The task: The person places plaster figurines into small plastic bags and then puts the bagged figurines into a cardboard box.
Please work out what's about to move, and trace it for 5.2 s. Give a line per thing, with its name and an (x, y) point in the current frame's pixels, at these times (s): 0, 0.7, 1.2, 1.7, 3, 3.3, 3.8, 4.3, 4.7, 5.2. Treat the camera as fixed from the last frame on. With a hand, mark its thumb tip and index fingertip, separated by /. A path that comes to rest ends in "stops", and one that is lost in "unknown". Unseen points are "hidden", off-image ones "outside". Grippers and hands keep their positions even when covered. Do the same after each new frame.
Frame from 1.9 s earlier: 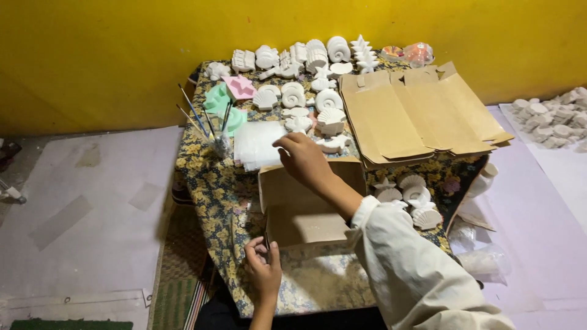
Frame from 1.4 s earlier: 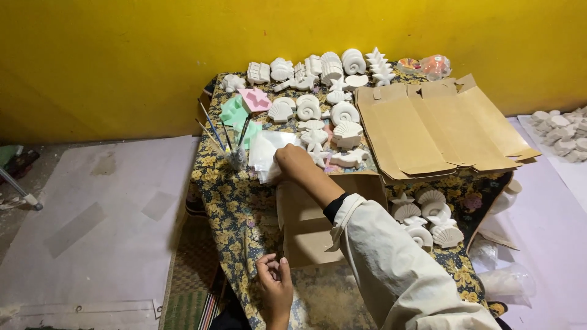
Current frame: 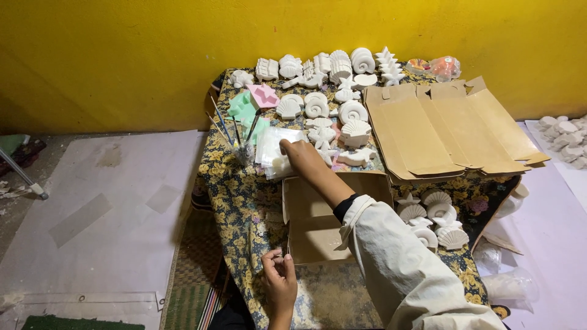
bunch of clear plastic bags: (275, 148) (276, 148) (287, 133) (295, 132) (349, 283) (345, 284) (324, 310) (326, 309) (329, 309) (324, 309)
left hand: (287, 257)/(282, 253) (286, 256)/(282, 252) (287, 256)/(282, 252) (287, 256)/(283, 252) (287, 266)/(291, 267) (283, 295)/(294, 269) (303, 311)/(285, 293) (279, 303)/(282, 297) (283, 295)/(276, 300) (288, 301)/(269, 282)
right hand: (285, 153)/(284, 149) (284, 155)/(290, 158) (296, 136)/(300, 140) (311, 113)/(310, 110) (372, 270)/(372, 262) (375, 286)/(378, 280) (365, 303)/(361, 302) (368, 303)/(367, 307) (375, 301)/(380, 309) (375, 301)/(374, 296)

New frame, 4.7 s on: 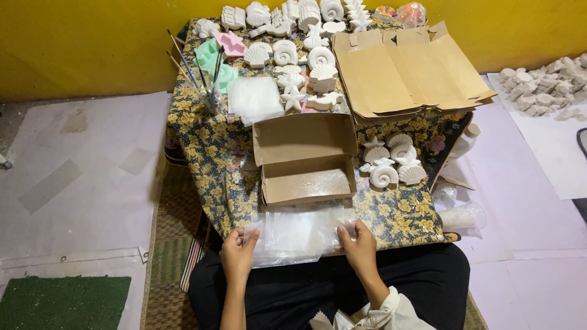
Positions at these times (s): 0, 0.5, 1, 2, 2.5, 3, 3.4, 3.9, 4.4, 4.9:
bunch of clear plastic bags: (297, 237) (292, 236) (287, 237) (274, 217) (271, 222) (280, 224) (290, 232) (296, 236) stops
thin translucent plastic bag: hidden (329, 229) (300, 189) (243, 90) (239, 90) hidden hidden hidden hidden hidden
small clear plastic bag: hidden hidden hidden hidden hidden hidden hidden hidden (317, 227) (333, 203)
left hand: (257, 232)/(251, 238) (263, 237)/(244, 222) (259, 233)/(242, 224) (256, 230)/(242, 217) (256, 229)/(240, 218) (265, 236)/(259, 222) (282, 242)/(266, 220) (285, 244)/(269, 223) (310, 225)/(297, 197) (324, 217)/(320, 219)
right hand: (340, 230)/(344, 236) (339, 228)/(339, 225) (315, 198)/(299, 185) (233, 88)/(239, 61) (257, 92)/(244, 76) (275, 249)/(270, 225) (312, 242)/(318, 218) (322, 230)/(329, 223) (333, 231)/(332, 225) (333, 221)/(337, 220)

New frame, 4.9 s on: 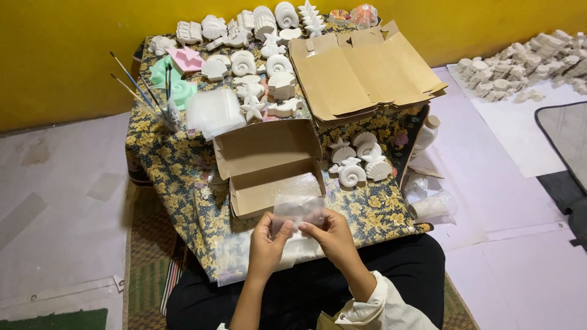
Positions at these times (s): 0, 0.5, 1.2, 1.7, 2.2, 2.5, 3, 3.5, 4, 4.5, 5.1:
small clear plastic bag: (299, 210) (295, 230) (293, 240) (294, 242) (298, 253) (301, 255) (309, 250) (312, 251) (311, 256) (311, 269) (310, 264)
white spiral shell plaster figurine: (352, 175) (352, 175) (352, 175) (351, 180) (341, 192) (326, 201) (321, 216) (316, 228) (316, 233) (307, 242) (302, 246)
left hand: (291, 225)/(289, 227) (295, 230)/(291, 236) (297, 235)/(287, 225) (294, 236)/(285, 226) (299, 244)/(292, 233) (304, 253)/(297, 241) (306, 262)/(300, 248) (307, 263)/(303, 250) (307, 260)/(301, 249) (313, 265)/(309, 250) (306, 253)/(307, 243)
right hand: (301, 228)/(305, 227) (309, 224)/(308, 230) (351, 185)/(361, 159) (354, 185)/(358, 167) (348, 191)/(341, 184) (340, 201)/(327, 194) (330, 211)/(316, 200) (323, 224)/(310, 214) (322, 229)/(311, 217) (317, 235)/(298, 226) (311, 240)/(299, 233)

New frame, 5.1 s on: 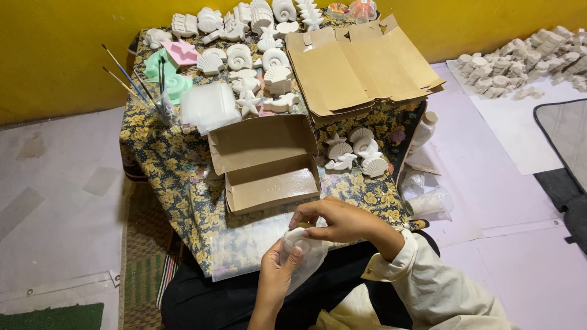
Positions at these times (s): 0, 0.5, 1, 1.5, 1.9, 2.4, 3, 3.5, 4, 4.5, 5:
small clear plastic bag: (305, 259) (302, 263) (300, 264) (298, 264) (307, 282) (309, 268) (312, 262) (309, 248) (303, 245) (301, 221) (301, 223)
white spiral shell plaster figurine: (297, 242) (294, 239) (289, 243) (294, 246) (298, 257) (297, 245) (305, 246) (308, 249) (303, 259) (302, 241) (300, 244)
left hand: (301, 248)/(303, 238) (286, 241)/(294, 236) (281, 246)/(289, 237) (287, 251)/(294, 239) (291, 247)/(300, 238) (295, 238)/(294, 237) (304, 240)/(289, 219) (303, 231)/(295, 235) (298, 224)/(291, 226) (302, 254)/(295, 235) (298, 253)/(300, 246)
right hand: (307, 236)/(295, 228) (311, 247)/(295, 216) (316, 247)/(313, 238) (316, 250)/(324, 252) (315, 237)/(321, 240) (305, 264)/(295, 253) (313, 262)/(306, 251) (313, 263)/(305, 248) (308, 269)/(302, 253) (308, 249)/(303, 226) (311, 222)/(299, 227)

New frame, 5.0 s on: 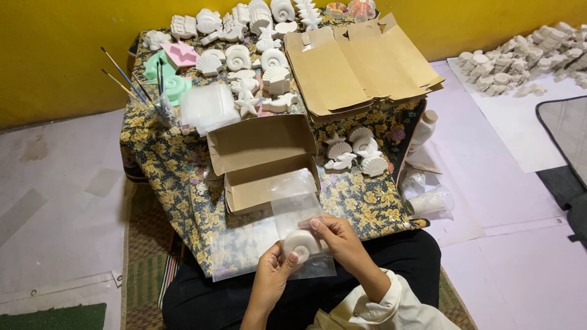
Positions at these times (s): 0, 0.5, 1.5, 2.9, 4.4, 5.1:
small clear plastic bag: (301, 225) (297, 222) (264, 224) (290, 232) (305, 232) (301, 225)
white spiral shell plaster figurine: (301, 246) (299, 248) (286, 248) (291, 245) (303, 244) (303, 238)
left hand: (298, 255)/(301, 248) (294, 249)/(295, 239) (261, 240)/(263, 244) (293, 230)/(294, 225) (306, 231)/(303, 225) (281, 216)/(264, 200)
right hand: (311, 224)/(299, 228) (309, 222)/(301, 226) (298, 249)/(302, 240) (302, 230)/(304, 229) (324, 219)/(323, 217) (324, 213)/(327, 202)

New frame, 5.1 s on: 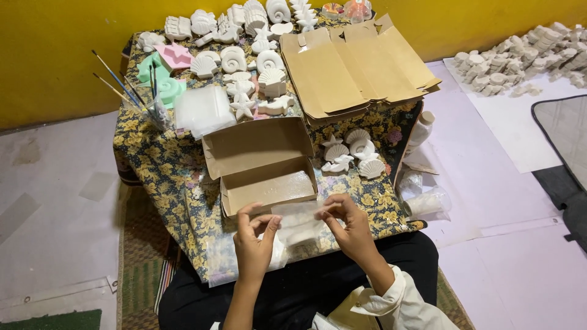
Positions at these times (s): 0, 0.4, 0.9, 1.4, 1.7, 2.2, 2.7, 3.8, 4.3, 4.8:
left hand: (278, 220)/(261, 204) (279, 224)/(282, 217) (281, 225)/(282, 217) (280, 222)/(279, 219) (293, 239)/(284, 219) (282, 225)/(282, 222) (281, 222)/(276, 215) (284, 223)/(280, 224) (284, 224)/(280, 215) (283, 222)/(283, 221)
right hand: (321, 217)/(325, 205) (319, 220)/(313, 207) (320, 216)/(317, 212) (323, 216)/(312, 211) (313, 231)/(309, 211) (314, 217)/(312, 215) (320, 215)/(310, 212) (310, 224)/(310, 210) (316, 214)/(313, 208) (312, 225)/(311, 218)

